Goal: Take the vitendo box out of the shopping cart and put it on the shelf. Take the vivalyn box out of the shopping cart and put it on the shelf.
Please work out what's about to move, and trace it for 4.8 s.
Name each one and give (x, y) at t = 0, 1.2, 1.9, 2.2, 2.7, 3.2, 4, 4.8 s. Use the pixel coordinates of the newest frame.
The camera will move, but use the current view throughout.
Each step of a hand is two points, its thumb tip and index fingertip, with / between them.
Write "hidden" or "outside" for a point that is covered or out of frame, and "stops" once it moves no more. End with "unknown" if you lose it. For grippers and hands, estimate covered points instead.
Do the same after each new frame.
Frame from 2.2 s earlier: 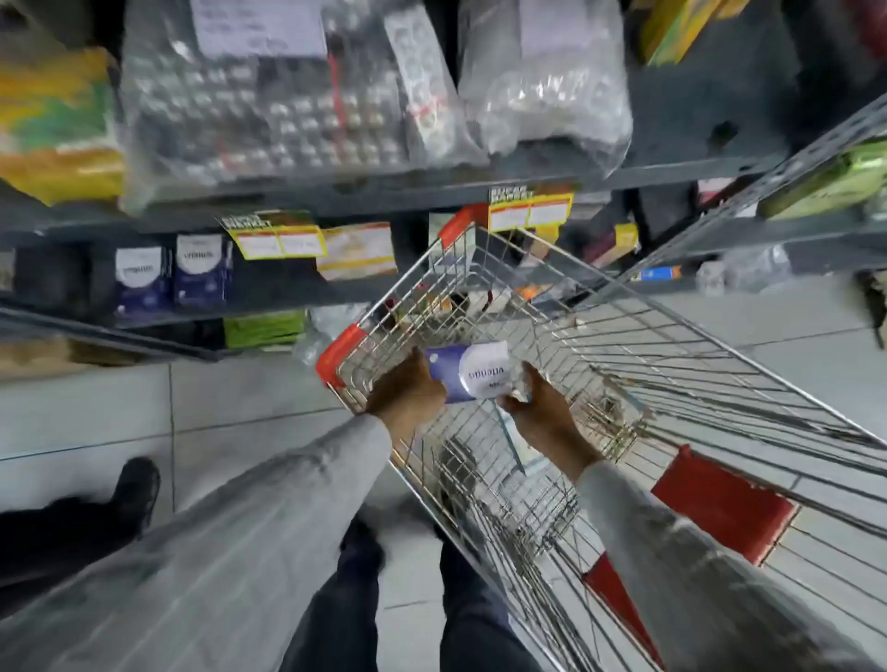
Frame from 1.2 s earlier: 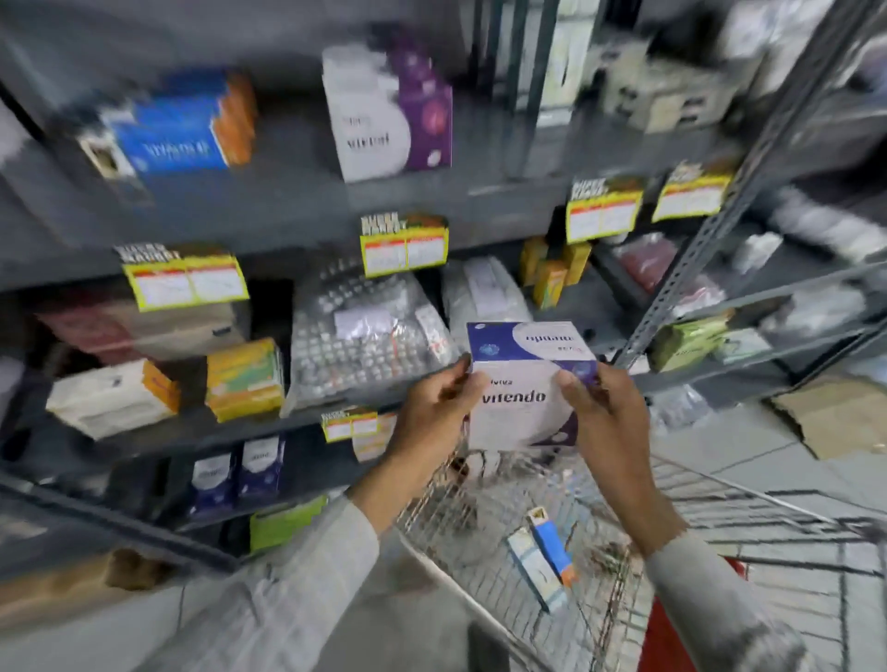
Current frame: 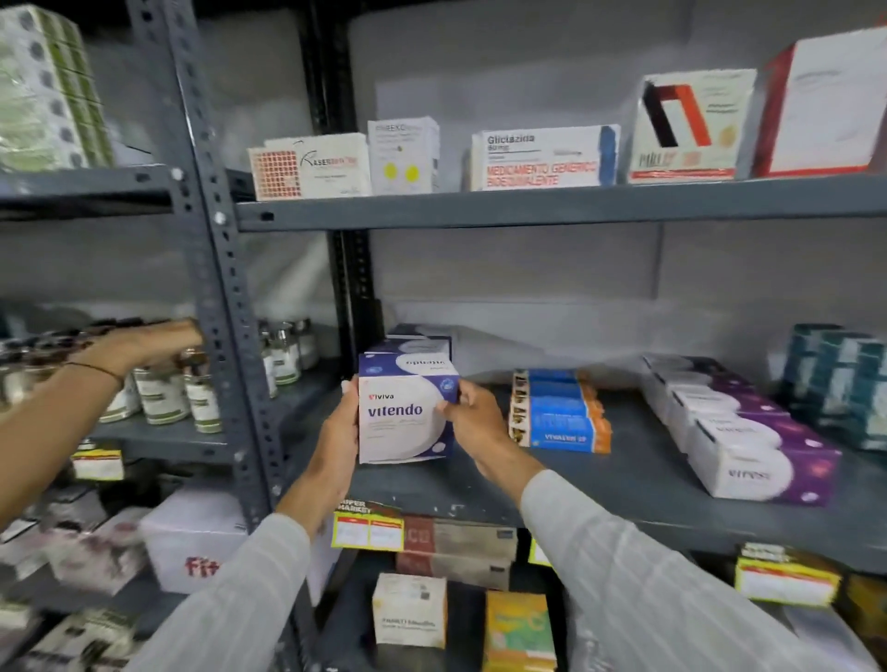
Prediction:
purple and white vitendo box: (406, 407) hidden hidden hidden hidden (387, 412) stops
blue and orange vivalyn box: outside outside outside outside outside (823, 585) (555, 461) (545, 462)
left hand: (350, 378)/(387, 374) outside outside outside outside (642, 553)/(614, 499) (503, 478)/(479, 460) outside
right hand: (442, 415)/(433, 390) outside outside outside outside outside/(868, 575) (593, 467)/(573, 446) outside

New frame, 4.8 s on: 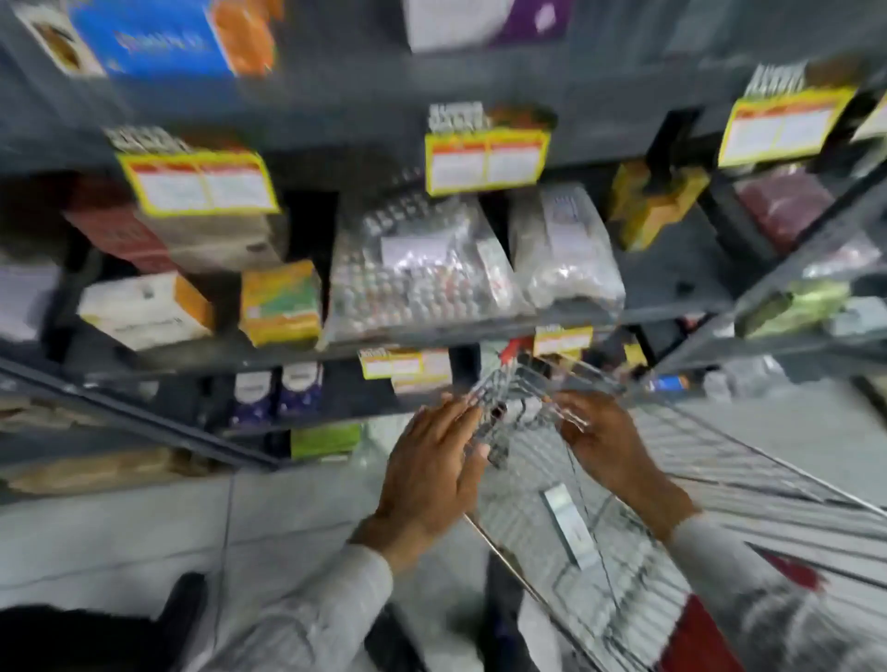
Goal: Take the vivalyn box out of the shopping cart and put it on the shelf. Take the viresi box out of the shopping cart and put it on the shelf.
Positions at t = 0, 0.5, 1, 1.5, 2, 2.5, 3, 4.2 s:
teal and white box: (570, 525) (570, 525) (567, 525) (603, 446) outside outside outside outside
left hand: (481, 448)/(476, 412) (524, 506)/(515, 479) (520, 509)/(510, 481) (542, 446)/(534, 405) (406, 8)/outside (402, 59)/(378, 74) (400, 45)/(374, 54) (398, 18)/outside
right hand: (560, 425)/(549, 398) (596, 568)/(603, 539) (579, 551)/(590, 530) (606, 504)/(633, 472) outside outside outside outside

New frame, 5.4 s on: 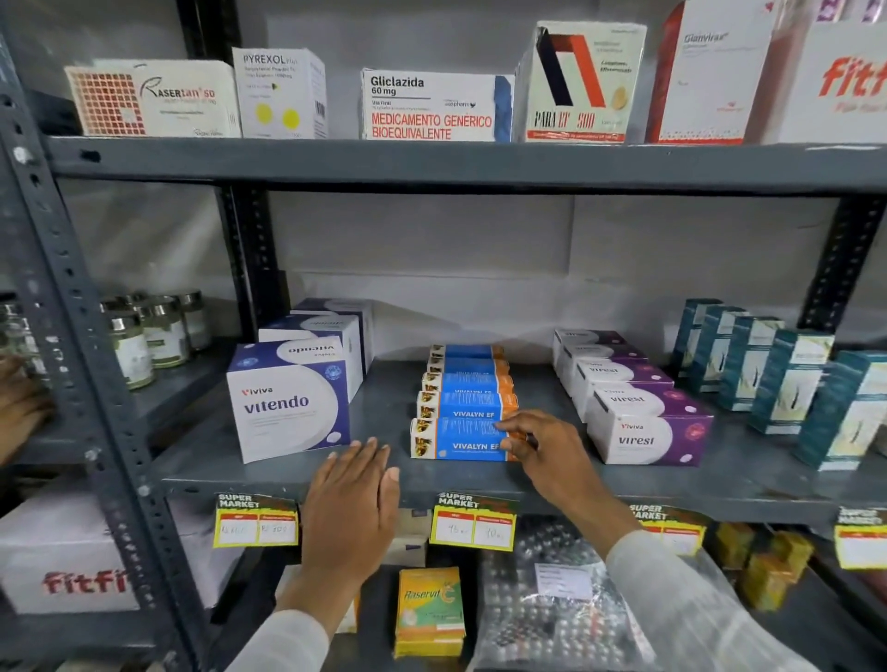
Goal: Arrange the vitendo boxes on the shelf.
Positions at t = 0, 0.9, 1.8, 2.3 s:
left hand: (390, 471)/(384, 451) (210, 398)/(254, 390) (162, 367)/(237, 372) (162, 370)/(221, 374)
right hand: (505, 443)/(499, 427) (340, 363)/(323, 373) (343, 375)/(317, 372) (342, 378)/(321, 375)

